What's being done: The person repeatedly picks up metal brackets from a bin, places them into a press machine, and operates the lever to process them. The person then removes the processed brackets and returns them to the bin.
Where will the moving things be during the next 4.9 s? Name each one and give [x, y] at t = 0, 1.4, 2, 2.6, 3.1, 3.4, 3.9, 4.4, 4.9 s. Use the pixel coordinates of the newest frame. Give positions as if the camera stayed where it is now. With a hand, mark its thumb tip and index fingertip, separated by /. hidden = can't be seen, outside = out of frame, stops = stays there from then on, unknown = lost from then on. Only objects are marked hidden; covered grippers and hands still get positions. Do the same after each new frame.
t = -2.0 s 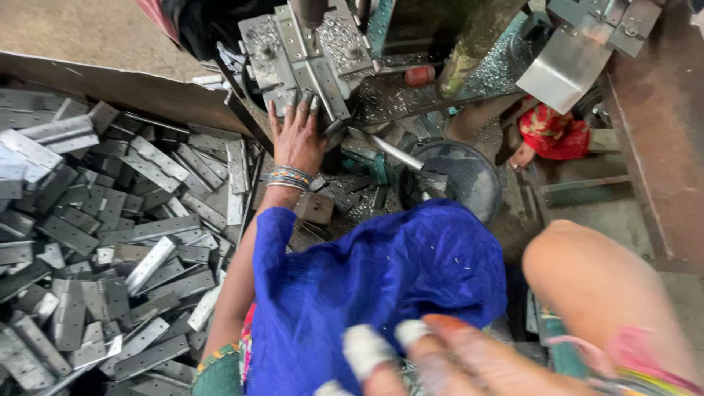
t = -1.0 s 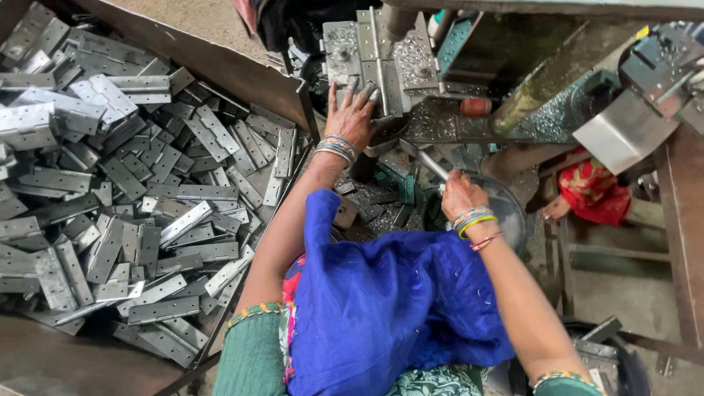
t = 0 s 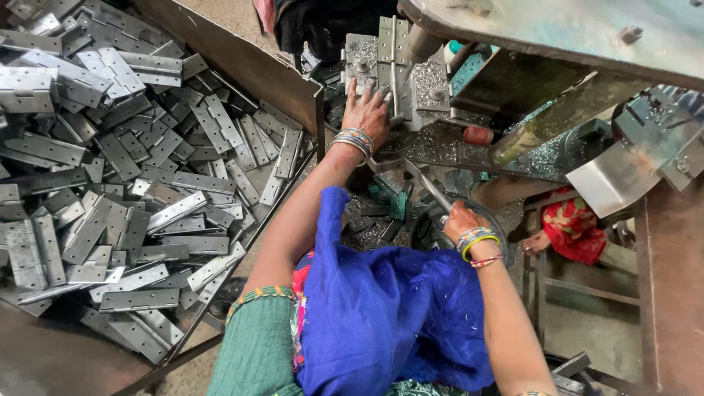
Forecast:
steel press lever handle: [439, 196] [417, 200] [434, 194] [437, 196] [442, 194] [443, 194] [439, 191] [435, 189] [414, 202]
steel hinge bracket: [394, 90] [397, 68] [397, 59] [395, 72] [417, 126] [438, 128] [398, 111] [397, 104] [398, 99]
left hand: [388, 123]/[389, 95] [397, 119]/[388, 92] [398, 109]/[387, 84] [410, 122]/[390, 99] [412, 155]/[424, 140] [420, 119]/[425, 108] [371, 112]/[362, 102] [398, 135]/[391, 107] [390, 139]/[389, 108]
right hand: [454, 217]/[460, 211] [426, 223]/[430, 218] [444, 219]/[449, 211] [442, 218]/[453, 207] [447, 215]/[465, 195] [454, 152]/[471, 129] [403, 138]/[394, 125] [445, 204]/[451, 194] [415, 219]/[430, 201]

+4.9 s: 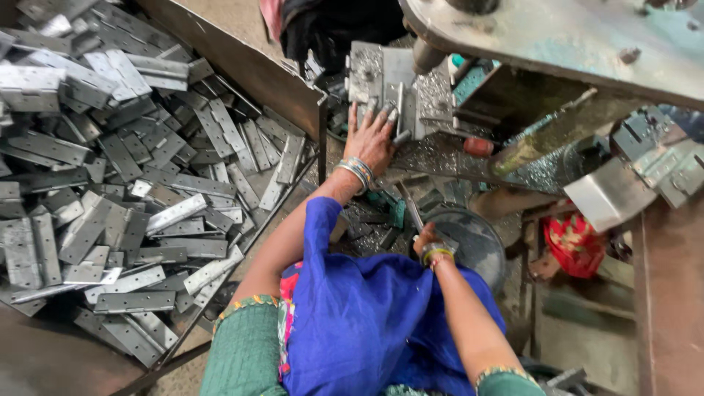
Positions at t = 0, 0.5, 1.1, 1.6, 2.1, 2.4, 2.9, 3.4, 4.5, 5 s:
steel press lever handle: [414, 211] [435, 207] [437, 209] [417, 215] [442, 205] [430, 212] [428, 214] [448, 193] [445, 206] [445, 206]
steel hinge bracket: [400, 109] [399, 97] [399, 93] [401, 81] [400, 71] stops
steel hinge bracket: hidden hidden hidden hidden hidden hidden hidden hidden [301, 152] [372, 193]
left hand: [391, 148]/[391, 117] [396, 131]/[392, 103] [399, 136]/[391, 109] [406, 125]/[395, 95] [407, 124]/[392, 97] [407, 120]/[390, 93] [367, 149]/[359, 113] [222, 190]/[188, 175] [279, 144]/[281, 136] [360, 166]/[370, 150]
right hand: [414, 228]/[429, 210] [448, 228]/[455, 221] [448, 234]/[455, 228] [424, 239]/[435, 233] [457, 229]/[463, 223] [438, 237]/[448, 229] [433, 238]/[438, 238] [450, 213]/[466, 197] [399, 211]/[403, 192] [395, 220]/[384, 210]

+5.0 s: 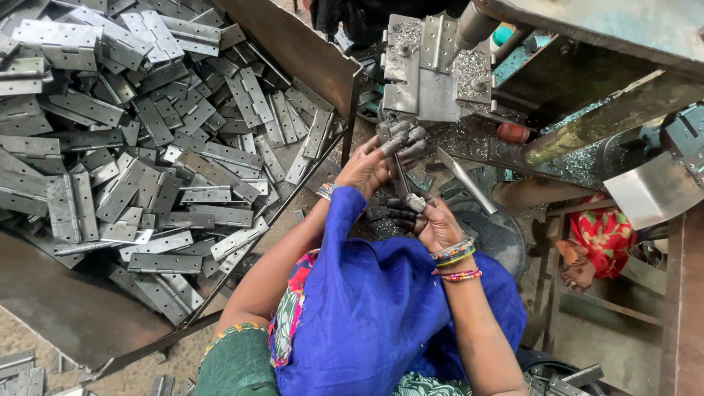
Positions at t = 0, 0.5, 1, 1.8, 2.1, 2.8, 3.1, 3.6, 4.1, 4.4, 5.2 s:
steel press lever handle: [473, 189] [473, 189] [473, 189] hidden hidden [459, 182] [441, 197] [460, 190] [438, 199] [464, 187] [464, 192]
steel hinge bracket: [439, 44] [439, 44] [439, 44] [439, 44] [439, 44] [435, 36] [435, 34] [436, 28] hidden hidden hidden
steel hinge bracket: [398, 174] [399, 172] [419, 144] [434, 122] [431, 104] [429, 91] [429, 89] [430, 81] [432, 73] [435, 69] [438, 56]
left hand: [389, 144]/[399, 128] [378, 146]/[393, 139] [382, 137]/[401, 141] [386, 144]/[386, 134] [422, 149]/[417, 113] [427, 123]/[423, 88] [422, 123]/[422, 88] [423, 109]/[424, 82] [430, 126]/[424, 90] [435, 123]/[424, 84] [435, 119]/[423, 85]
right hand: [420, 202]/[408, 192] [421, 195]/[409, 192] [439, 173]/[426, 144] [446, 141]/[434, 122] [451, 156]/[444, 125] [467, 199]/[475, 193] [442, 215]/[455, 200] [464, 208]/[469, 205] [437, 218]/[444, 215] [474, 210]/[482, 204] [468, 216]/[478, 209]

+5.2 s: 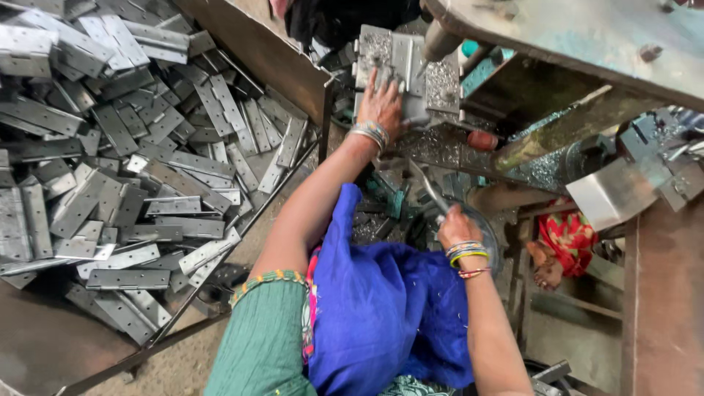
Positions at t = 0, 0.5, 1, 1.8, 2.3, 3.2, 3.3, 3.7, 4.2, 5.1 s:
steel press lever handle: [438, 198] [416, 205] [439, 191] [441, 192] [441, 192] [428, 194] [423, 197] [413, 204] [434, 196] [432, 194]
steel hinge bracket: [409, 66] [409, 52] [408, 64] [442, 152] [443, 120] [404, 100] [405, 99] [404, 98] [405, 85] [408, 70]
left hand: [409, 127]/[396, 94] [416, 108]/[399, 74] [417, 118]/[402, 79] [425, 163]/[435, 153] [395, 118]/[394, 98] [400, 133]/[393, 105] [400, 133]/[394, 104] [392, 134]/[389, 107] [399, 120]/[397, 96] [405, 119]/[399, 87]
right hand: [443, 221]/[452, 214] [419, 224]/[430, 216] [451, 209]/[456, 202] [438, 203]/[477, 170] [463, 131]/[472, 120] [433, 216]/[442, 208] [428, 219]/[437, 211] [412, 222]/[427, 202] [445, 218]/[451, 208] [436, 216]/[447, 205]

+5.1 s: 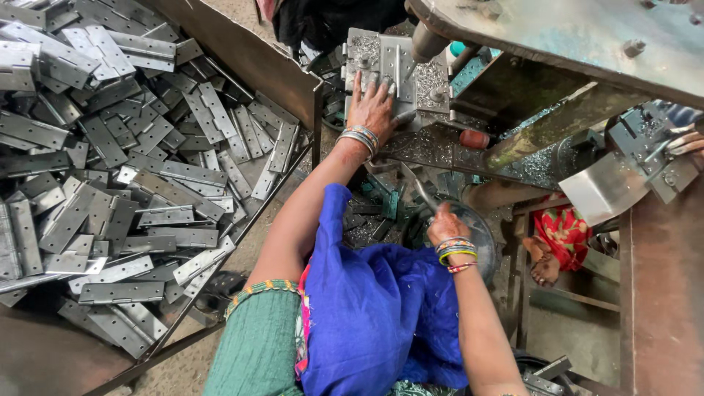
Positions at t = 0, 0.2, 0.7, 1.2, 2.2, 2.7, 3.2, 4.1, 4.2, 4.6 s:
steel press lever handle: [427, 195] [408, 203] [430, 194] [407, 203] [449, 188] [448, 203] [448, 203] [434, 200] stops
steel hinge bracket: [397, 72] [398, 68] [396, 59] [395, 55] [395, 55] [395, 55] [395, 55] [395, 55] [395, 55] [393, 50]
steel hinge bracket: hidden hidden hidden hidden hidden [265, 131] [389, 136] [393, 109] [392, 110] [394, 104]
left hand: [397, 121]/[389, 89] [400, 120]/[388, 87] [404, 113]/[387, 79] [398, 122]/[391, 89] [212, 153]/[216, 155] [259, 132]/[249, 124] [354, 138]/[356, 138] [373, 154]/[368, 136] [381, 156]/[377, 123] [390, 138]/[387, 108]
right hand: [431, 216]/[442, 205] [409, 226]/[424, 208] [442, 215]/[449, 207] [407, 225]/[424, 206] [450, 203]/[463, 198] [388, 202]/[408, 174] [407, 174]/[394, 146] [396, 147]/[384, 124] [411, 158]/[402, 131] [437, 214]/[441, 214]

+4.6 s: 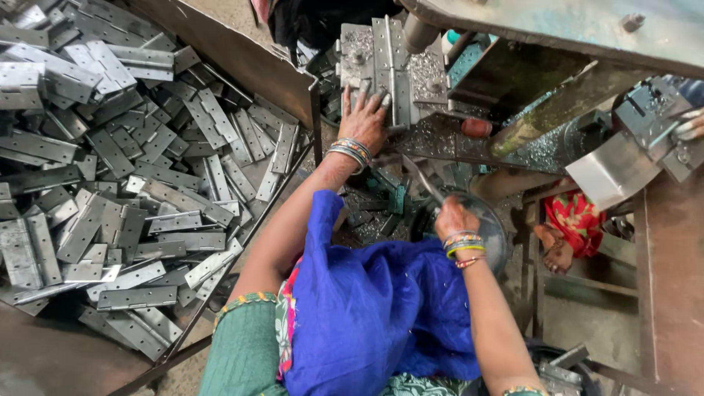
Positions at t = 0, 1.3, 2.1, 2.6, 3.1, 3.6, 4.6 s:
steel press lever handle: [433, 190] [426, 197] [430, 190] [419, 199] [435, 187] [422, 196] [436, 179]
steel hinge bracket: [393, 97] [393, 76] [395, 62] [397, 61] [394, 55] [394, 47] [415, 128]
left hand: [391, 132]/[386, 102] [393, 107]/[385, 94] [400, 118]/[386, 89] [406, 121]/[389, 90] [406, 110]/[385, 77] [408, 98]/[384, 72] [404, 148]/[412, 138]
right hand: [443, 205]/[447, 205] [432, 219]/[444, 207] [439, 212]/[447, 202] [419, 215]/[429, 202] [448, 204]/[454, 200] [426, 221]/[439, 200] [437, 208]/[463, 170]

